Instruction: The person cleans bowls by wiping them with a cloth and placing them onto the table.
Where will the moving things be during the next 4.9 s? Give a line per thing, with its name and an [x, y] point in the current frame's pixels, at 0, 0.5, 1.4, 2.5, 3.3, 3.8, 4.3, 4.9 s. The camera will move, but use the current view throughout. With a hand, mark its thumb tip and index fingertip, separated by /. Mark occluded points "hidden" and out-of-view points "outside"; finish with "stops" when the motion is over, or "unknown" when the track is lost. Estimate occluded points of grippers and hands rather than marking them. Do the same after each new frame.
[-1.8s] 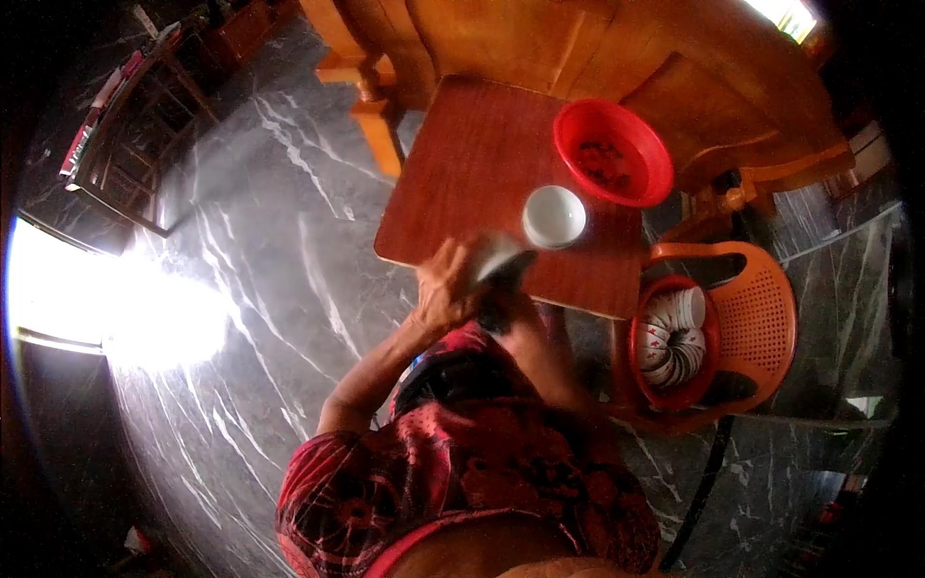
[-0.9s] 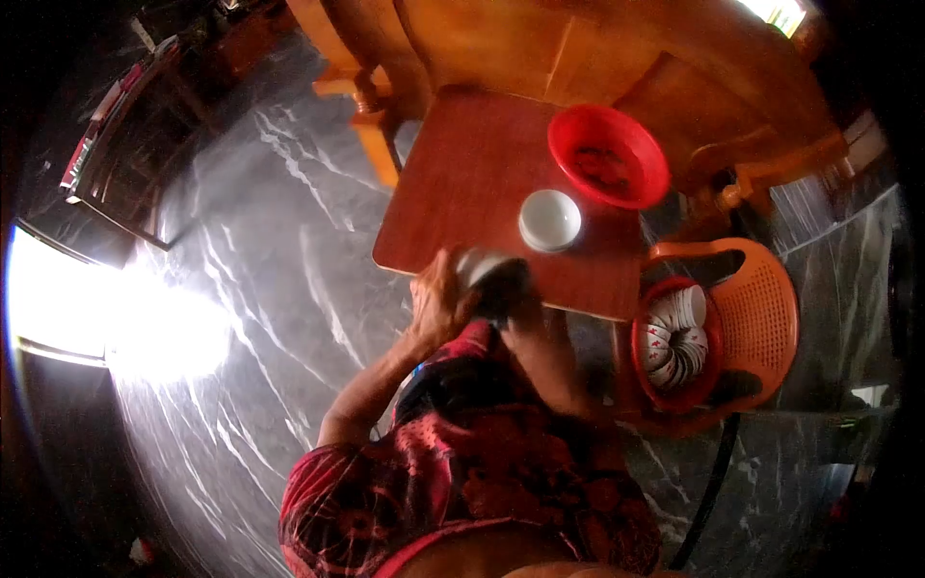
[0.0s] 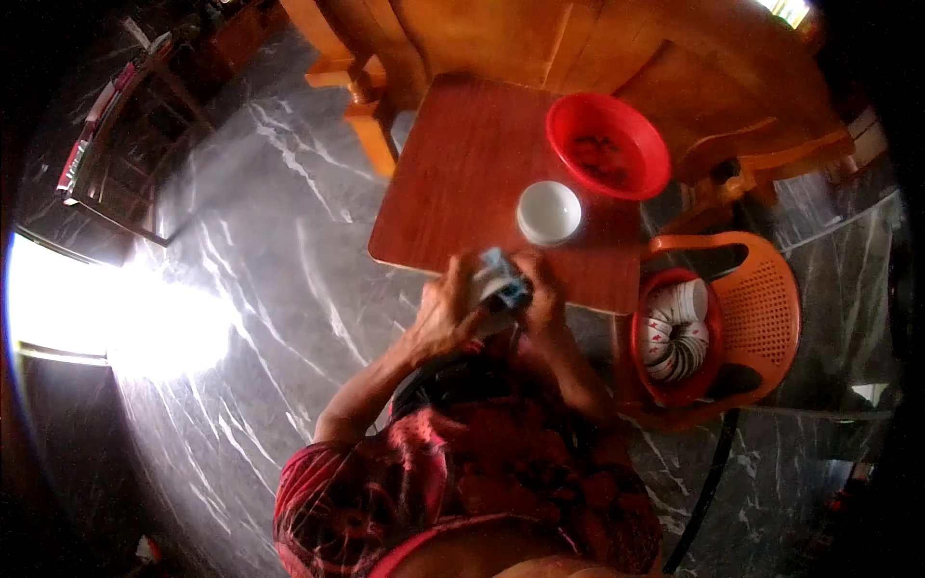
white bowl with red flower pattern: [493, 298] [499, 282] [489, 314] [505, 296] [504, 285] [505, 304] [500, 316] [511, 296]
blue cloth: [509, 285] [510, 297] [502, 302] [532, 295] [511, 304] [527, 307] [519, 294] [515, 312]
left hand: [487, 305]/[474, 251] [492, 296]/[464, 240] [489, 308]/[485, 277] [499, 308]/[485, 263] [497, 288]/[466, 241] [498, 307]/[470, 256] [488, 298]/[475, 254] [497, 303]/[483, 255]
right hand: [510, 280]/[511, 259] [503, 290]/[506, 272] [506, 302]/[499, 272] [521, 292]/[530, 271] [515, 292]/[509, 276] [513, 303]/[525, 281] [509, 304]/[511, 279] [519, 305]/[516, 288]

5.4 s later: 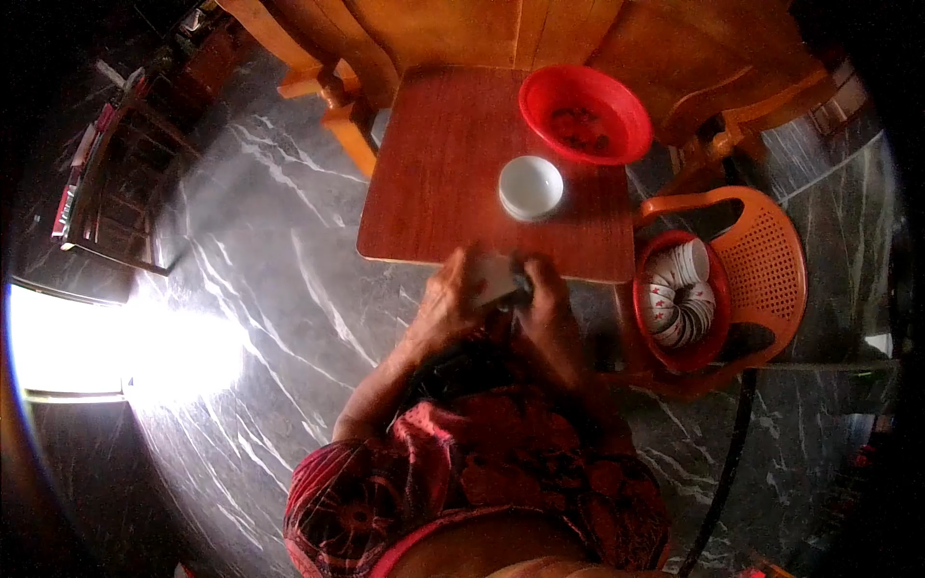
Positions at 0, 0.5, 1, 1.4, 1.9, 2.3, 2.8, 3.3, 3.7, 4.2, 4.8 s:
white bowl with red flower pattern: [493, 280] [488, 290] [488, 272] [490, 286] [489, 297] [487, 280] [484, 290] [479, 304] [487, 295] [494, 306] [493, 324]
blue cloth: [519, 289] [501, 283] [497, 293] [520, 287] [502, 278] [498, 294] [517, 285] [494, 287] [500, 302] [516, 318] [520, 300]
left hand: [495, 294]/[481, 249] [487, 284]/[460, 234] [483, 278]/[442, 229] [471, 280]/[451, 243] [477, 287]/[456, 243] [477, 281]/[442, 237] [470, 288]/[446, 241] [470, 291]/[451, 250] [477, 300]/[439, 251] [477, 323]/[461, 279] [481, 321]/[455, 269]
right hand: [510, 286]/[517, 259] [500, 281]/[497, 256] [492, 300]/[493, 280] [509, 291]/[518, 263] [492, 293]/[495, 256] [502, 287]/[496, 274] [501, 292]/[510, 263] [487, 293]/[489, 267] [495, 299]/[500, 282] [509, 304]/[520, 280] [501, 307]/[512, 276]

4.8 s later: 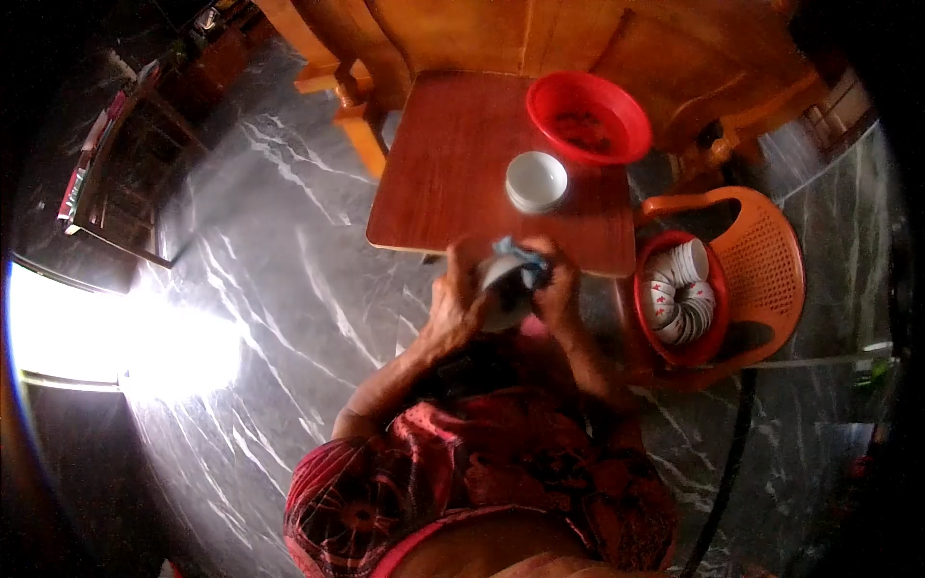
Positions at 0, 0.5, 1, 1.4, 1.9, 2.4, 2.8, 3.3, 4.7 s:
white bowl with red flower pattern: [503, 292] [502, 253] [501, 260] [502, 263] [503, 235] [503, 254] [504, 260] [506, 231] [514, 236]
blue cloth: [529, 269] [512, 277] [520, 264] [525, 247] [516, 263] [538, 244] [526, 242] [517, 268] [518, 282]
left hand: [491, 288]/[467, 238] [495, 269]/[460, 221] [505, 277]/[491, 233] [498, 263]/[471, 219] [499, 244]/[463, 203] [489, 245]/[468, 204] [491, 255]/[474, 206] [501, 242]/[463, 195] [506, 247]/[482, 205]
right hand: [511, 276]/[521, 246] [511, 268]/[507, 253] [521, 255]/[523, 233] [511, 257]/[518, 228] [515, 251]/[511, 242] [525, 255]/[540, 220] [514, 251]/[515, 218] [521, 258]/[513, 248] [518, 258]/[519, 245]

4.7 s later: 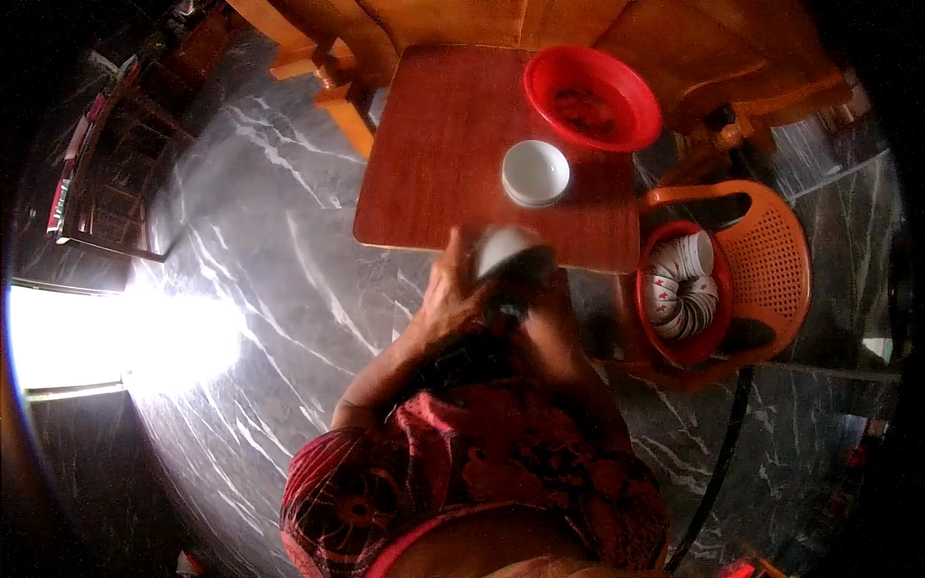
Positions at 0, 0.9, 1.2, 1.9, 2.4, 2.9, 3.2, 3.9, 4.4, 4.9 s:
white bowl with red flower pattern: [510, 259] [514, 272] [508, 263] [504, 288] [513, 266] [506, 283] [511, 294] [513, 269] [514, 281] [518, 285]
blue cloth: [515, 296] [534, 282] [513, 289] [538, 273] [514, 296] [516, 291] [528, 279] [515, 298] [538, 290] [540, 279]
left hand: [501, 273]/[473, 221] [501, 278]/[469, 222] [500, 275]/[461, 219] [504, 287]/[471, 230] [501, 284]/[464, 224] [515, 306]/[507, 247] [510, 292]/[486, 238] [504, 285]/[465, 226] [514, 293]/[506, 244] [509, 297]/[475, 234]
right hand: [514, 272]/[516, 254] [521, 268]/[524, 246] [512, 276]/[503, 262] [527, 283]/[534, 248] [525, 273]/[515, 262] [520, 287]/[521, 262] [513, 294]/[523, 253] [502, 307]/[509, 280] [532, 284]/[546, 256] [523, 275]/[534, 250]

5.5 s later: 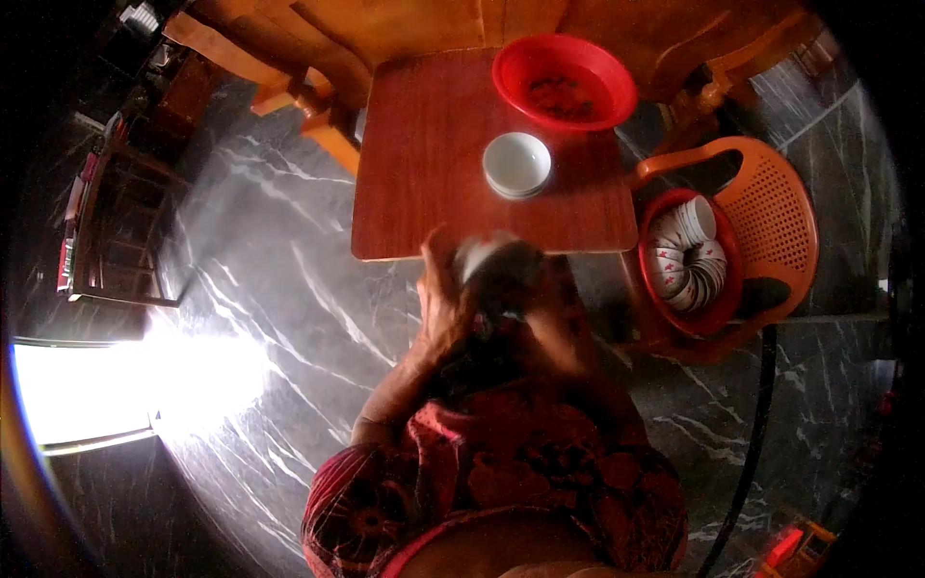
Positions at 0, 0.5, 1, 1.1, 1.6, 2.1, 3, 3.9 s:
white bowl with red flower pattern: [494, 266] [495, 302] [497, 268] [494, 266] [497, 273] [503, 268] [505, 275] [503, 288]
blue cloth: [509, 276] [501, 291] [517, 272] [510, 279] [514, 281] [523, 276] [539, 261] [512, 281]
left hand: [484, 268]/[440, 225] [489, 291]/[469, 241] [486, 281]/[444, 226] [482, 281]/[437, 226] [502, 287]/[479, 237] [489, 291]/[449, 228] [497, 292]/[452, 228] [516, 295]/[481, 240]
right hand: [501, 281]/[508, 256] [509, 286]/[488, 260] [508, 265]/[511, 245] [509, 268]/[505, 253] [518, 270]/[510, 241] [509, 270]/[517, 246] [517, 270]/[521, 233] [510, 278]/[511, 242]

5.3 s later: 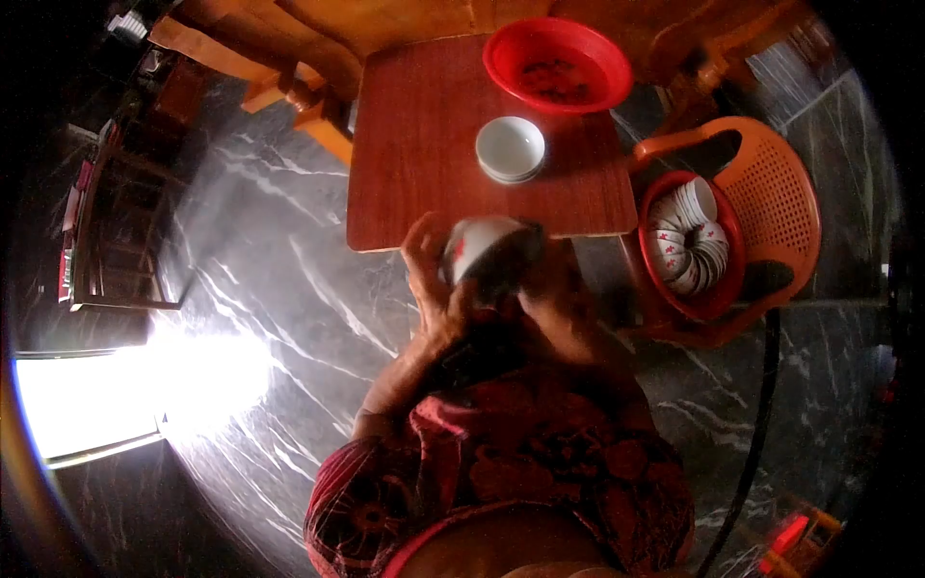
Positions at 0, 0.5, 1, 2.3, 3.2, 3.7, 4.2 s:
white bowl with red flower pattern: [488, 253] [528, 222] [458, 232] [488, 243] [495, 260] [483, 249] [504, 266]
blue cloth: [509, 266] [542, 255] [530, 262] [526, 253] [546, 264] [482, 222] [557, 271]
left hand: [477, 281]/[423, 216] [485, 278]/[465, 229] [406, 234]/[430, 202] [479, 261]/[479, 255] [482, 268]/[479, 268] [480, 259]/[479, 242] [473, 258]/[482, 252]
right hand: [499, 254]/[505, 233] [542, 225]/[544, 207] [516, 263]/[527, 228] [500, 213]/[503, 192] [535, 186]/[498, 209] [477, 265]/[491, 210] [476, 245]/[478, 235]

